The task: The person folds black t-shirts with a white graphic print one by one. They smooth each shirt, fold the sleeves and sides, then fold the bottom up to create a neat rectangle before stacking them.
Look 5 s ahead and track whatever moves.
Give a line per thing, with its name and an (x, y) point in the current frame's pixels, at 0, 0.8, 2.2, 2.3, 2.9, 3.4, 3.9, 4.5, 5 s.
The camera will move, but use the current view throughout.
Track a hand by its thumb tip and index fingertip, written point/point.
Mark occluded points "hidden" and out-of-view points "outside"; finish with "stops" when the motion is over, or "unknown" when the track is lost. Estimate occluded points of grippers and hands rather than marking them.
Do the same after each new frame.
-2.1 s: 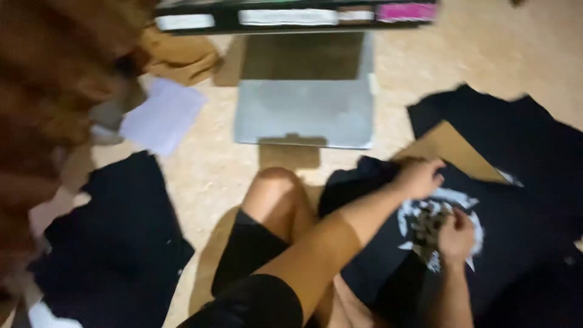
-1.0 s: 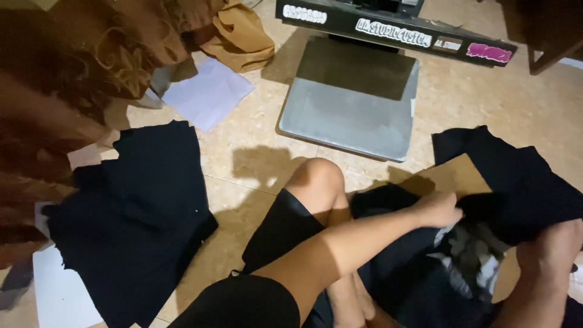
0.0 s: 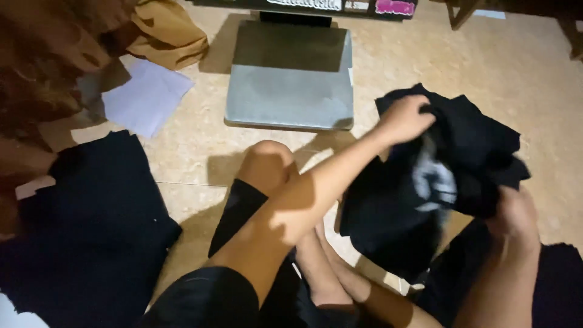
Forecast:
black printed t-shirt: (419, 200) (383, 194) (370, 198) (371, 199) (368, 198) (401, 170) (412, 163) (451, 164) (449, 175)
left hand: (431, 119)/(431, 117) (413, 111)/(421, 126) (398, 127)/(398, 111) (400, 124)/(406, 111) (370, 162)/(370, 152) (398, 109)/(403, 104) (404, 121)/(392, 113) (393, 115)/(384, 118) (350, 105)/(358, 111)
right hand: (497, 180)/(493, 176) (464, 179)/(458, 183) (399, 199)/(386, 198) (382, 202)/(380, 210) (390, 157)/(398, 166) (443, 134)/(455, 139) (482, 133)/(506, 154) (535, 160)/(539, 182) (552, 179)/(548, 188)

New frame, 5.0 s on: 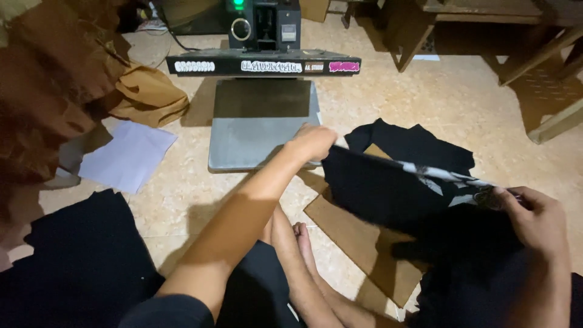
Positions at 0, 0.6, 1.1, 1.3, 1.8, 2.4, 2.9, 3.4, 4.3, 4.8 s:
black printed t-shirt: (414, 196) (406, 222) (428, 197) (447, 218) (466, 266) (573, 251) (520, 325) outside outside outside
left hand: (321, 144)/(329, 149) (415, 179)/(412, 185) (423, 183)/(412, 173) (457, 212)/(437, 203) (490, 228)/(471, 219) (530, 289)/(544, 288) outside outside (373, 255)/(368, 232) (370, 243)/(363, 228)
right hand: (496, 189)/(496, 197) (452, 191)/(459, 195) (527, 232)/(523, 226) outside outside outside outside outside (375, 246)/(393, 239) (366, 247)/(381, 236)

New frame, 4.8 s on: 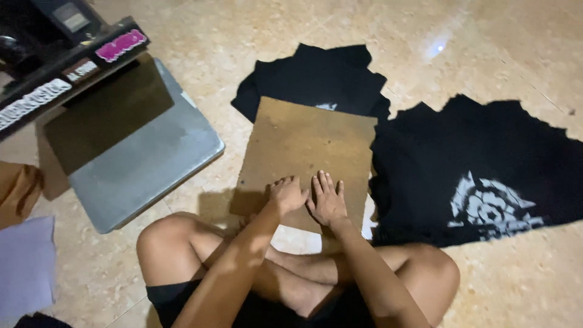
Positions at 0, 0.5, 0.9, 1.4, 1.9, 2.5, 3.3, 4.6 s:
black printed t-shirt: (314, 84) (314, 84) (312, 76) (335, 35) (324, 73) (276, 162) (327, 142) (299, 128)
left hand: (308, 191)/(297, 178) (278, 121)/(272, 119) (266, 88)/(263, 90) outside outside (311, 23)/(301, 29) (315, 34)/(322, 15) (274, 64)/(281, 43)
right hand: (306, 197)/(315, 178) (288, 167)/(298, 150) (287, 168)/(297, 150) (297, 156)/(304, 141) (351, 11)/outside (302, 64)/(301, 67) (336, 90)/(350, 76) (368, 95)/(378, 54)

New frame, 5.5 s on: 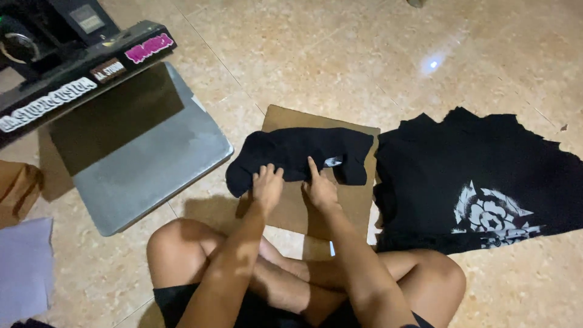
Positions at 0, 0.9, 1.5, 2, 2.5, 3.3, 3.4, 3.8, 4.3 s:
black printed t-shirt: (301, 157) (298, 107) (324, 137) (375, 185) (416, 166) (308, 165) (304, 167) stops
left hand: (284, 182)/(282, 169) (262, 94)/(252, 82) (220, 85)/(207, 77) (406, 270)/(390, 237) (385, 226)/(376, 191) (218, 233)/(218, 219) (222, 224)/(219, 218) (269, 215)/(271, 203) (272, 216)/(278, 199)
right hand: (305, 184)/(311, 158) outside (490, 5)/outside (495, 29)/(476, 45) outside (252, 113)/(253, 93) (263, 129)/(261, 117) (301, 237)/(303, 209) (312, 227)/(311, 210)

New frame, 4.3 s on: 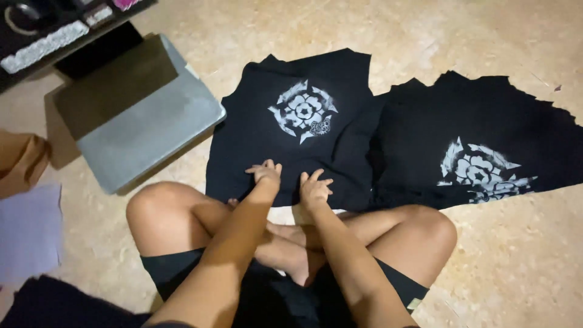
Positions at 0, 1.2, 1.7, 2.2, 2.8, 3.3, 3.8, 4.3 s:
black printed t-shirt: (296, 132) (291, 122) (288, 120) (289, 125) (287, 121) (287, 127) (291, 124) (294, 118)
left hand: (270, 179)/(276, 164) (237, 183)/(240, 175) (283, 166)/(281, 152) (288, 179)/(288, 159) (292, 157)/(286, 137) (296, 133)/(286, 124) (290, 73)/(289, 54) (286, 50)/(287, 48)
right hand: (308, 188)/(307, 173) (299, 179)/(305, 177) (351, 150)/(368, 149) (371, 170)/(375, 175) (339, 140)/(355, 131) (360, 135)/(364, 139) (355, 67)/(366, 73) (368, 52)/(368, 58)

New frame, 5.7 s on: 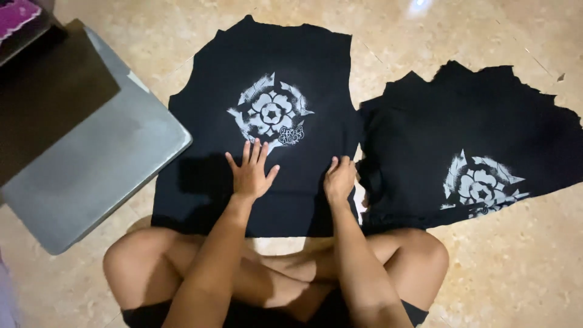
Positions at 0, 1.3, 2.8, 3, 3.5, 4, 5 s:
black printed t-shirt: (264, 135) (265, 141) (293, 138) (296, 127) (323, 116) (319, 136) (327, 173)
left hand: (279, 166)/(269, 143) (249, 140)/(233, 123) (209, 140)/(215, 160) (196, 148)/(202, 164) (181, 180)/(186, 176) (189, 155)/(181, 151) (360, 98)/(301, 64)
right hand: (338, 157)/(343, 162) (315, 143)/(325, 132) (391, 136)/(375, 156) (409, 134)/(391, 156) (466, 145)/(471, 130) (488, 80)/(450, 89) (510, 114)/(567, 107)

